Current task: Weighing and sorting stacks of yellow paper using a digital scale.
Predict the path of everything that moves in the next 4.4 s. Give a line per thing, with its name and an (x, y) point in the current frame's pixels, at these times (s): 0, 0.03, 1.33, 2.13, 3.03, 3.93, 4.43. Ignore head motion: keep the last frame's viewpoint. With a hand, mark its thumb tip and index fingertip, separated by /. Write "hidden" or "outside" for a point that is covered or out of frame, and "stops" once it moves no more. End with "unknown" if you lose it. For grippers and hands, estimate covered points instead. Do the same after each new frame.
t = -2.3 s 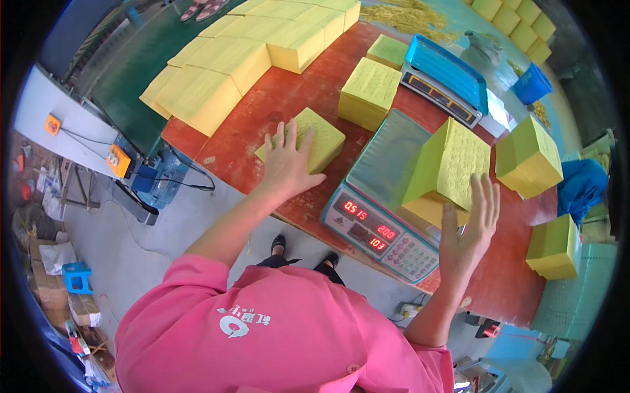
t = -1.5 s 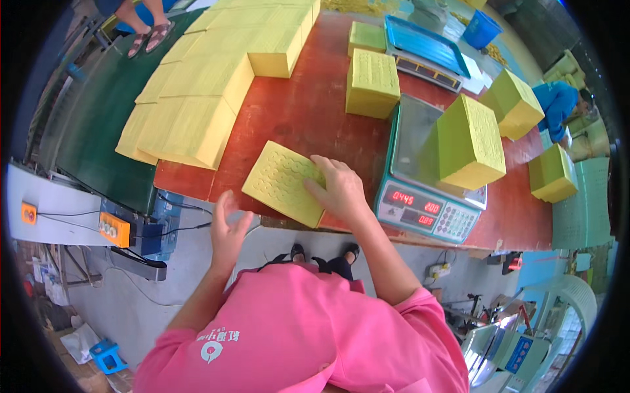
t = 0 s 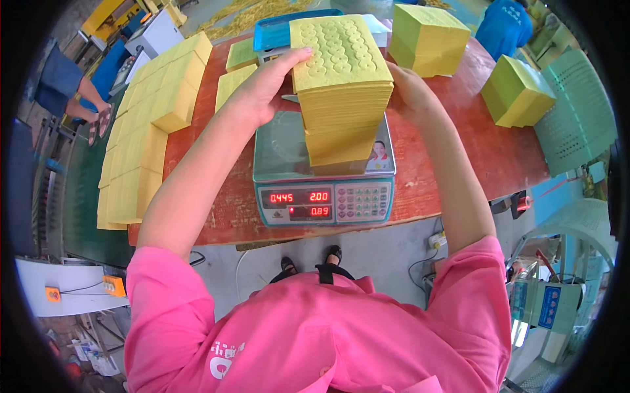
thin yellow paper bundle: hidden hidden hidden hidden (174, 96) (205, 202) (220, 177)
left hand: (312, 50)/(318, 58) (310, 49)/(316, 58) (179, 141)/(206, 133) (145, 129)/(153, 126) (172, 115)/(172, 105) (198, 231)/(197, 214) (185, 191)/(197, 176)
right hand: (379, 57)/(364, 70) (378, 57)/(363, 69) (441, 150)/(413, 131) (211, 230)/(212, 223) (229, 225)/(226, 217) (207, 211)/(209, 201) (245, 208)/(246, 181)

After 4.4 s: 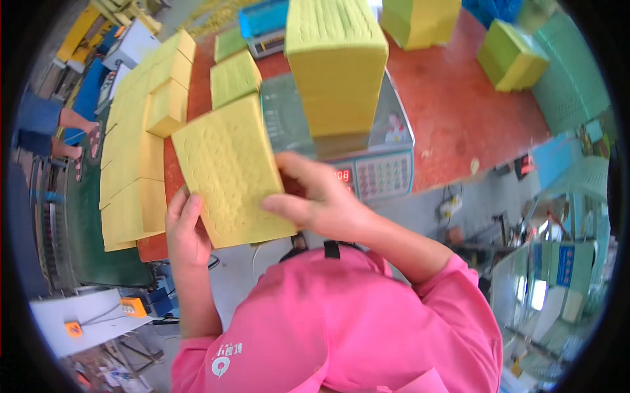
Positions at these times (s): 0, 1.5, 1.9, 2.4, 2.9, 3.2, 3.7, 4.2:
tall yellow paper stack: (337, 67) (337, 67) (337, 67) (337, 67) (337, 67) (343, 49) (353, 57) (353, 57)
thin yellow paper bundle: (232, 172) (329, 21) hidden hidden hidden hidden hidden hidden
left hand: (194, 194)/(205, 175) (272, 24)/(279, 47) (215, 204)/(227, 214) (222, 225)/(233, 228) (221, 35)/(252, 32) (268, 10)/(308, 14) (174, 131)/(169, 121) (164, 123)/(162, 114)
right hand: (268, 202)/(263, 171) (383, 20)/(381, 13) (442, 133)/(433, 125) (429, 149)/(422, 143) (436, 27)/(417, 14) outside (287, 157)/(283, 156) (259, 169)/(258, 170)

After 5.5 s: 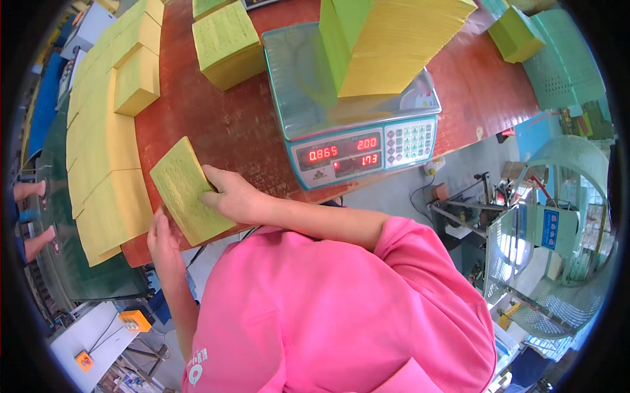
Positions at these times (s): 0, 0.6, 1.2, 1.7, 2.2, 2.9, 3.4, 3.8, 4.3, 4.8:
thin yellow paper bundle: (191, 192) (251, 117) (204, 170) (216, 164) (211, 182) (244, 217) (225, 177) (211, 183) (195, 185) outside
small yellow paper bundle: hidden hidden (132, 77) (130, 83) (221, 220) hidden hidden hidden hidden hidden
left hand: (163, 216)/(166, 203) (195, 114)/(205, 110) (140, 99)/(134, 91) (136, 102)/(133, 101) (243, 242)/(229, 234) (239, 239)/(244, 239) (218, 220)/(204, 205) (208, 208)/(185, 192) (200, 210)/(197, 198) outside
right hand: (204, 195)/(197, 178) (288, 119)/(276, 91) (225, 169)/(219, 151) (235, 165)/(230, 144) (230, 168)/(222, 158) (267, 208)/(253, 189) (242, 181)/(221, 162) (235, 172)/(214, 155) (224, 175)/(218, 163) unknown

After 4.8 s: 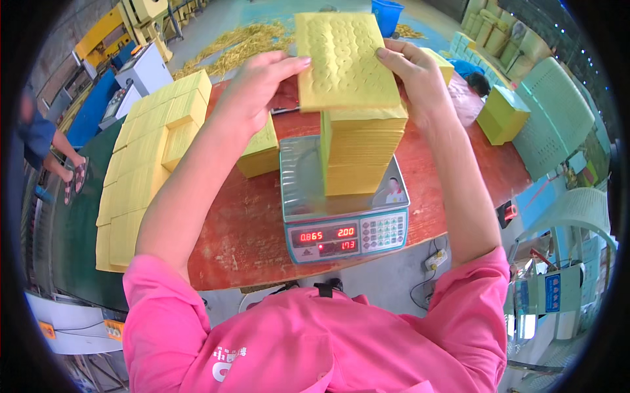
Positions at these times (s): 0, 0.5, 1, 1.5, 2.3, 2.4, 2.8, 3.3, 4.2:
thin yellow paper bundle: (345, 62) (363, 85) (366, 93) hidden hidden hidden hidden hidden hidden
few yellow paper sheets: hidden hidden hidden hidden hidden hidden (377, 87) (380, 78) (219, 247)
left hand: (307, 61)/(307, 68) (332, 84)/(327, 94) (337, 94)/(329, 109) (197, 229)/(208, 239) (234, 166)/(246, 177) (246, 144)/(257, 151) (358, 118)/(364, 101) (353, 101)/(356, 104) (209, 275)/(209, 262)
right hand: (379, 51)/(375, 47) (386, 76)/(384, 73) (394, 86)/(396, 80) (427, 174)/(421, 169) (425, 166)/(419, 158) (422, 165)/(416, 157) (412, 165)/(407, 158) (417, 172)/(411, 165) (430, 164)/(424, 155)

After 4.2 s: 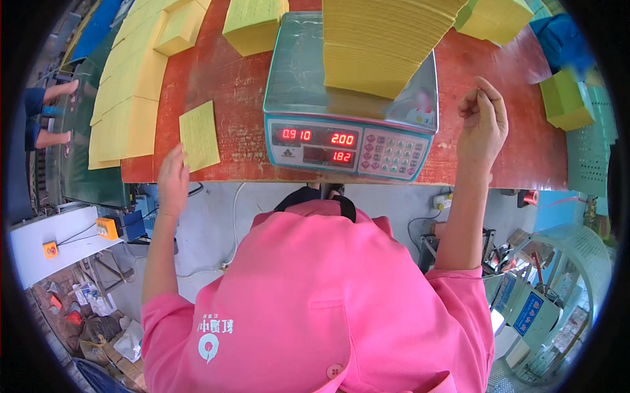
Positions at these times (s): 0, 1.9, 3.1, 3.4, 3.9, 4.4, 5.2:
tall yellow paper stack: (384, 47) (384, 47) (384, 47) (384, 47) (370, 15) (444, 50) (542, 86)
few yellow paper sheets: hidden outside (202, 134) (196, 138) hidden hidden hidden
left hand: (186, 168)/(187, 153) (233, 30)/(223, 28) (189, 143)/(198, 137) (162, 87)/(153, 71) outside outside/(426, 25) (558, 77)/(542, 78)
right hand: (482, 96)/(477, 81) (437, 136)/(416, 112) (231, 165)/(232, 141) (394, 136)/(376, 119) (429, 29)/(413, 24) (429, 140)/(425, 127) (550, 115)/(547, 112)

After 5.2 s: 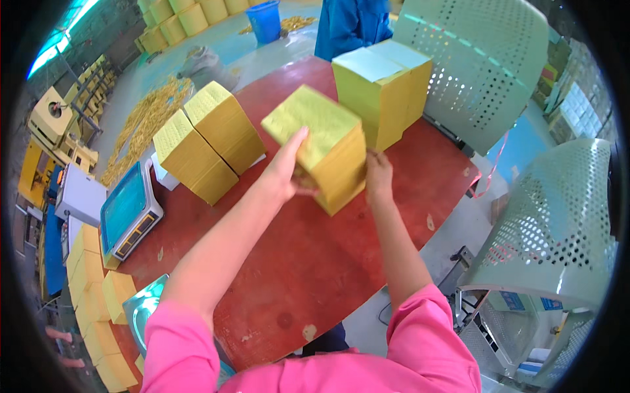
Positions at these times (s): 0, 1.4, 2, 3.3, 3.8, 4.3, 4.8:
tall yellow paper stack: (320, 147) (346, 122) stops
few yellow paper sheets: (150, 377) (150, 377) (167, 390) (103, 296) hidden hidden hidden
short yellow paper stack: (98, 307) (98, 307) (98, 307) (113, 297) (141, 336) outside outside
left hand: (304, 129)/(310, 142) (146, 387)/(145, 387) outside (99, 289)/(93, 285) (127, 338)/(113, 326) outside outside
right hand: (367, 153)/(364, 151) (165, 359)/(158, 349) outside/(162, 384) (99, 283)/(104, 274) (129, 328)/(128, 314) (154, 386)/(147, 372) outside/(175, 388)

